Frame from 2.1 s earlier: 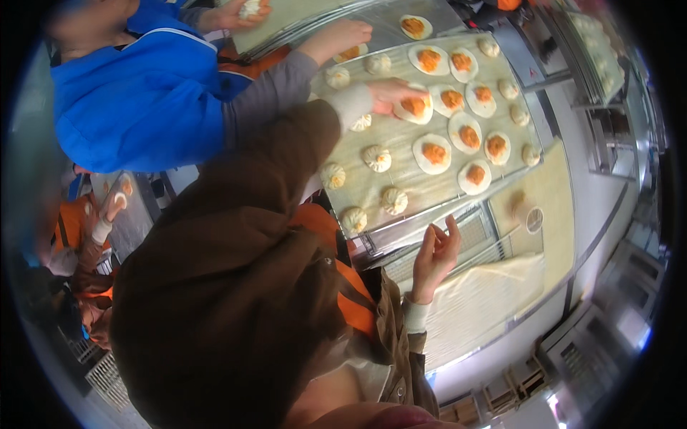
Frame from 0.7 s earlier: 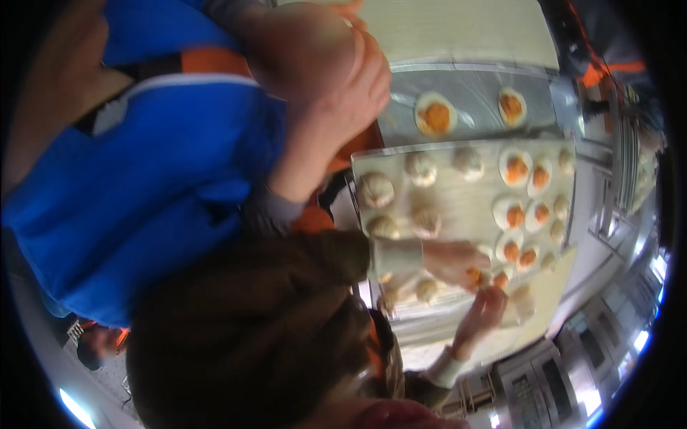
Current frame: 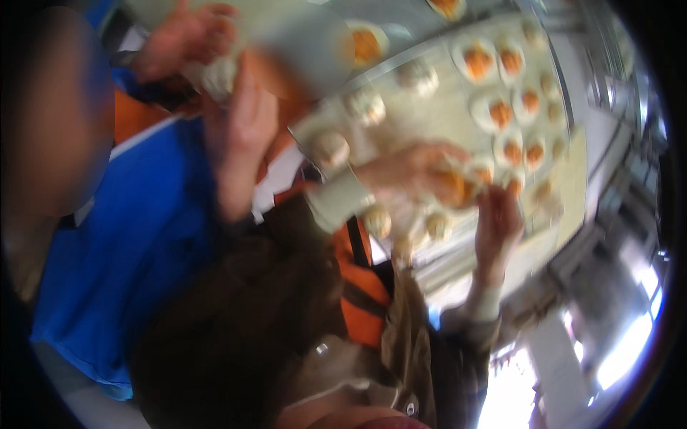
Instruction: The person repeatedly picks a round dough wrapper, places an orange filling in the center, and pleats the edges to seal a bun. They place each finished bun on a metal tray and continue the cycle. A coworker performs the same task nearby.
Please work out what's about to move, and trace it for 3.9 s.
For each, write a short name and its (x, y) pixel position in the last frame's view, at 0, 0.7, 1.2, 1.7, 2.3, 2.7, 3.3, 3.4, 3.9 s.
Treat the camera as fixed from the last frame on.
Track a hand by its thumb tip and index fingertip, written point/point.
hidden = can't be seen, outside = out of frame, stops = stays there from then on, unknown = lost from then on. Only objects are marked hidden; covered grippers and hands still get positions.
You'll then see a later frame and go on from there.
dough wrapper with orange filling (bun): (456, 186) (451, 214) (431, 183) (416, 146) (419, 153) (419, 151) (460, 232) (462, 239) (482, 247)
left hand: (454, 192)/(465, 159) (447, 221)/(466, 201) (436, 183)/(442, 148) (415, 132)/(434, 128) (421, 157)/(437, 137) (422, 151)/(437, 135) (456, 235)/(471, 222) (456, 239)/(471, 227) (480, 250)/(497, 234)
right hand: (482, 191)/(483, 185) (466, 228)/(474, 223) (452, 193)/(456, 188) (437, 155)/(454, 133) (450, 190)/(453, 171) (455, 190)/(458, 170) (468, 243)/(472, 239) (472, 249)/(474, 247) (493, 260)/(502, 261)

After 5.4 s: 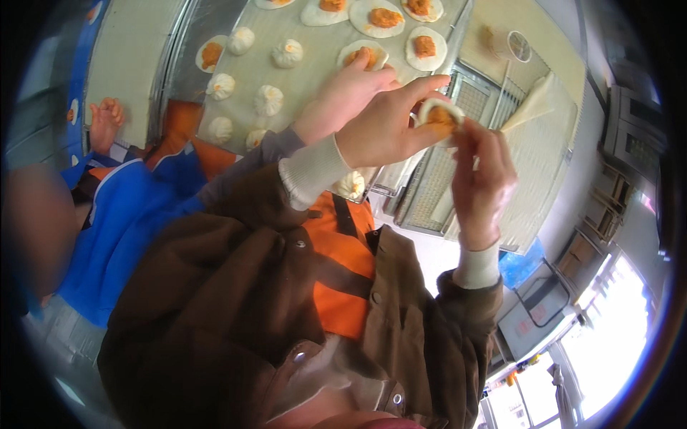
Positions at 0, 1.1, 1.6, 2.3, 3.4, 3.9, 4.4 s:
dough wrapper with orange filling (bun): (440, 119) (427, 120) (397, 120) (374, 123) (394, 114) (385, 114) (390, 129)
left hand: (438, 123)/(451, 95) (413, 90)/(430, 70) (384, 63)/(415, 110) (370, 64)/(400, 113) (370, 56)/(396, 96) (361, 63)/(387, 99) (368, 66)/(407, 117)
right hand: (460, 135)/(463, 125) (441, 128)/(445, 120) (403, 126)/(403, 119) (384, 132)/(382, 125) (404, 132)/(405, 117) (404, 130)/(403, 113) (440, 142)/(412, 103)

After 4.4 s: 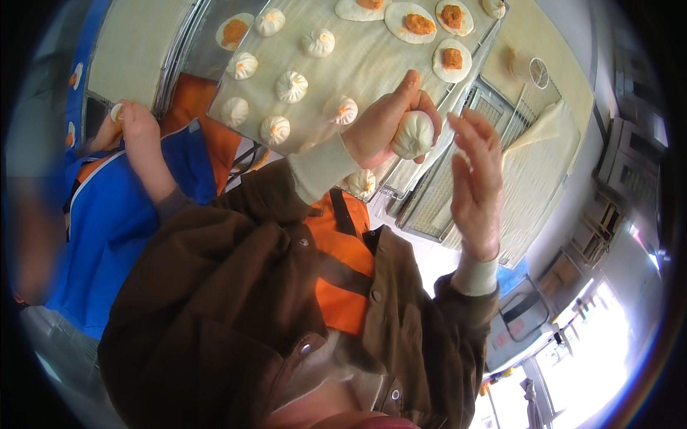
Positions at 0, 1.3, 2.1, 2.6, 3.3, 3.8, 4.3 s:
dough wrapper with orange filling (bun): (413, 134) (375, 69) stops
dough wrapper with orange filling (bun): (452, 60) (452, 60) (456, 58) (485, 173) (436, 190) (422, 187) (418, 192)
left hand: (405, 70)/(434, 126) (398, 25)/(395, 27) (456, 66)/(438, 46) (484, 174)/(482, 150) (441, 193)/(451, 164) (421, 179)/(436, 150) (419, 183)/(437, 154)
right hand: (462, 155)/(446, 115) (419, 112)/(444, 85) (474, 183)/(486, 169) (499, 186)/(505, 171) (453, 186)/(458, 177) (446, 189)/(451, 183) (443, 195)/(449, 185)

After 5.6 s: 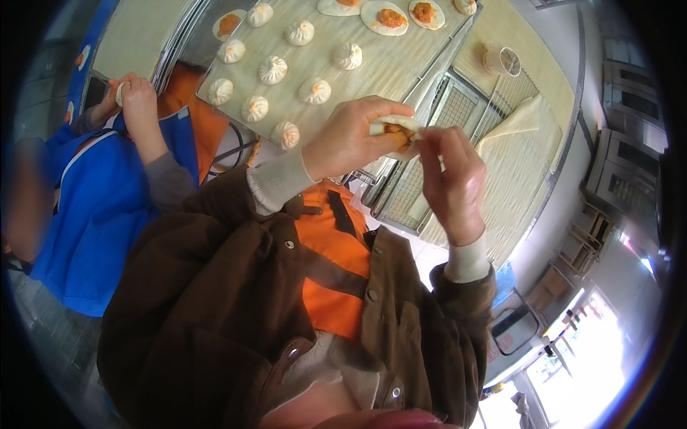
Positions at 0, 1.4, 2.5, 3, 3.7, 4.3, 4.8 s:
dough wrapper with orange filling (bun): (396, 135) (401, 126) (429, 155) (428, 159) (420, 151) (414, 139) (413, 133)
left hand: (397, 141)/(408, 117) (400, 93)/(418, 73) (435, 96)/(451, 147) (430, 105)/(444, 152) (430, 94)/(434, 140) (395, 79)/(421, 124) (396, 86)/(409, 112)
right hand: (425, 142)/(426, 132) (422, 128)/(423, 122) (437, 160)/(440, 155) (442, 164)/(445, 156) (434, 160)/(438, 153) (422, 154)/(432, 141) (426, 146)/(429, 136)

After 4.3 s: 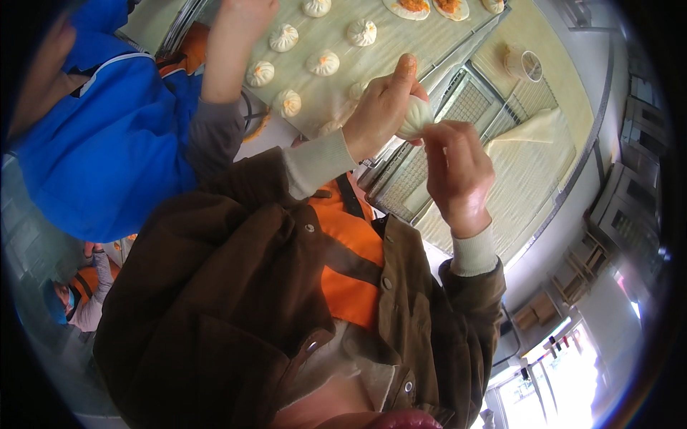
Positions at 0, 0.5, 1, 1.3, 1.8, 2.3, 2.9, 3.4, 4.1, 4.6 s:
dough wrapper with orange filling (bun): (414, 118) (415, 111) (407, 131) (398, 101) (396, 111) (396, 70) (395, 70) (394, 66) stops
dough wrapper with orange filling (bun): (409, 6) (409, 6) (409, 6) (409, 6) (409, 6) (409, 6) (410, 13) outside (384, 98) (357, 104)
left hand: (403, 55)/(426, 107) (402, 61)/(415, 93) (407, 70)/(427, 118) (381, 41)/(419, 87) (387, 60)/(425, 84) outside/(350, 3) (412, 14)/outside outside (389, 91)/(399, 79) (364, 99)/(382, 88)
right hand: (422, 136)/(433, 122) (428, 129)/(432, 118) (456, 117)/(427, 75) (439, 131)/(417, 92) (376, 130)/(405, 76) (385, 80)/(408, 54) (408, 110)/(430, 92) (389, 65)/(405, 47) (411, 99)/(415, 92) (389, 109)/(392, 104)

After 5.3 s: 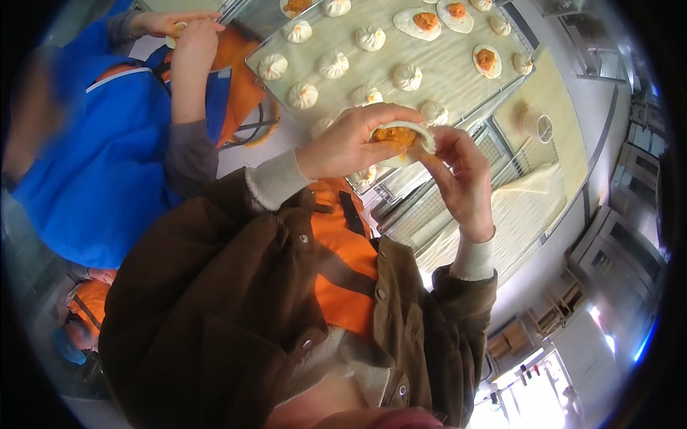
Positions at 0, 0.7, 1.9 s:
left hand: (403, 146)/(423, 119) (421, 146)/(433, 105) (407, 138)/(427, 117)
right hand: (421, 153)/(430, 144) (429, 139)/(432, 127) (435, 149)/(438, 137)

